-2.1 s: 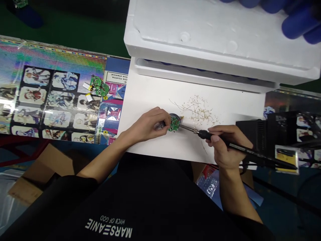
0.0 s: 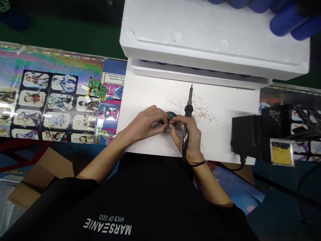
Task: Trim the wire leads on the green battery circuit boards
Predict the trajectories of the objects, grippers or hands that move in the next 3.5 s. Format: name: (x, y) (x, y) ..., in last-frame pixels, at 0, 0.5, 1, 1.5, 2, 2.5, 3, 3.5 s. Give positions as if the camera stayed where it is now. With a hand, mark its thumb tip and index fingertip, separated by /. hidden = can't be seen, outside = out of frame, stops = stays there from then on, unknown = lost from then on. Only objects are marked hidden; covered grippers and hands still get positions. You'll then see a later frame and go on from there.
black soldering iron: (187, 122) (187, 122) (185, 124) (204, 131) (202, 159) (197, 157) (196, 156) (199, 158)
right hand: (172, 125)/(173, 120) (173, 127)/(172, 120) (173, 129)/(171, 122) (197, 134)/(195, 121) (193, 154)/(196, 150) (189, 151)/(190, 148) (188, 151)/(190, 148) (192, 151)/(194, 149)

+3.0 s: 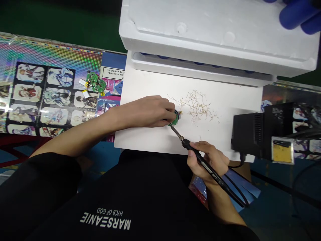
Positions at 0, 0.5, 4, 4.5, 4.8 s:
black soldering iron: (197, 154) (201, 156) (218, 129) (217, 133) (217, 133)
blue cylindrical housing: (173, 117) (173, 117) hidden outside outside
green battery circuit board: (174, 118) (174, 118) hidden outside outside
left hand: (170, 120)/(169, 124) (170, 120)/(169, 123) outside outside outside
right hand: (189, 148)/(191, 146) (193, 149)/(195, 147) (216, 130)/(206, 124) (213, 131)/(207, 124) (213, 131)/(208, 125)

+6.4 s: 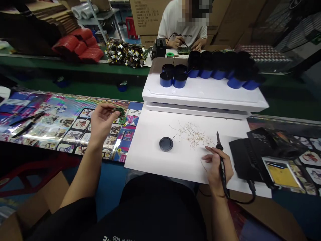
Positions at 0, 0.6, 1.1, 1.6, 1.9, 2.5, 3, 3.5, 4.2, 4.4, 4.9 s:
black soldering iron: (221, 157) (201, 153) (204, 157) (214, 155) (214, 156) (194, 154) (187, 153) (182, 154) (179, 159) (181, 155) (188, 150)
green battery circuit board: (119, 112) (184, 141) (183, 153) (195, 150) (196, 150) (180, 151) (174, 149) (171, 151) stops
left hand: (122, 113)/(115, 109) (182, 140)/(181, 133) (187, 148)/(185, 140) (174, 150)/(169, 132) (170, 156)/(174, 132) (165, 156)/(172, 141) (168, 156)/(171, 149) (167, 153)/(167, 151) (168, 152)/(168, 153) (170, 150)/(168, 148) (169, 148)/(169, 149)
right hand: (216, 152)/(212, 148) (179, 154)/(192, 150) (180, 161)/(193, 153) (191, 157)/(204, 152) (192, 157)/(203, 151) (179, 159)/(182, 150) (176, 158)/(174, 148) (173, 160)/(170, 147) (173, 160)/(169, 152) (173, 157)/(170, 149) (175, 151)/(178, 144)

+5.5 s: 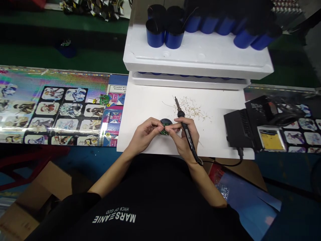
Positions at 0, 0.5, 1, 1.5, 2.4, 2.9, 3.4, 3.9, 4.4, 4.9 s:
black soldering iron: (185, 127) (181, 129) (208, 130) (199, 137) (195, 136) (206, 135) (181, 132) (182, 128) (204, 148) (197, 151)
right hand: (166, 128)/(175, 121) (167, 132)/(171, 123) (201, 129)/(202, 120) (192, 137)/(191, 132) (187, 136)/(187, 133) (199, 132)/(202, 129) (167, 138)/(169, 128) (171, 133)/(169, 124) (199, 146)/(197, 137) (189, 148)/(191, 145)

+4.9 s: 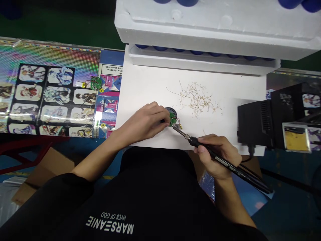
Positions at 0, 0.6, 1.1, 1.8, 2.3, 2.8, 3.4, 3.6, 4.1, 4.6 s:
black soldering iron: (207, 149) (206, 148) (233, 144) (222, 131) (219, 129) (220, 129) (222, 130) (221, 128) (220, 131) (225, 134)
blue cylindrical housing: (170, 116) (170, 116) (171, 116) (169, 117) (84, 42) (77, 12) outside stops
green battery circuit board: (172, 118) (172, 118) (172, 118) (171, 119) (80, 36) outside outside stops
blue cylindrical housing: outside outside outside outside outside outside outside (165, 108) (174, 121) (174, 121)
green battery circuit board: (96, 83) (96, 83) (96, 83) (96, 83) (96, 83) (96, 83) (96, 83) (96, 83) (94, 84) (141, 102)
left hand: (169, 122)/(170, 125) (169, 123)/(170, 125) (169, 123)/(170, 124) (169, 129)/(170, 122) (89, 51)/(76, 39) outside (163, 20)/(140, 7) (162, 118)/(155, 108) (97, 84)/(95, 77) (144, 96)/(140, 90)
right hand: (196, 145)/(199, 141) (196, 144)/(198, 141) (228, 137)/(231, 135) (213, 123)/(211, 119) (212, 125)/(209, 120) (213, 126)/(210, 120) (214, 125)/(212, 119) (212, 124)/(211, 120) (211, 124)/(209, 120) (210, 129)/(210, 122)

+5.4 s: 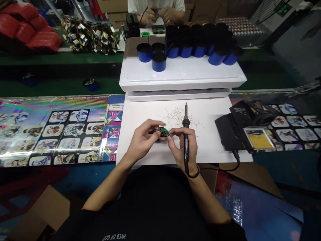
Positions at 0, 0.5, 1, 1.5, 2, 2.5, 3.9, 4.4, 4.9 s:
black soldering iron: (186, 134) (187, 136) (185, 134) (193, 136) (185, 140) (173, 140) (176, 135) (194, 136) (196, 143)
green battery circuit board: (164, 131) (165, 126) (166, 133) (175, 135) (169, 139) (160, 138) (159, 136) stops
left hand: (163, 132)/(163, 127) (167, 133)/(166, 125) (165, 146)/(169, 135) (162, 143)/(157, 125) (160, 133)/(160, 134) (158, 134)/(158, 135) (159, 138)/(159, 139) stops
right hand: (168, 138)/(175, 131) (170, 140)/(175, 132) (165, 143)/(173, 132) (176, 143)/(182, 133) (171, 146)/(171, 138) (165, 144)/(160, 137) (162, 140)/(165, 135) (194, 134)/(193, 123) (189, 142)/(190, 138)

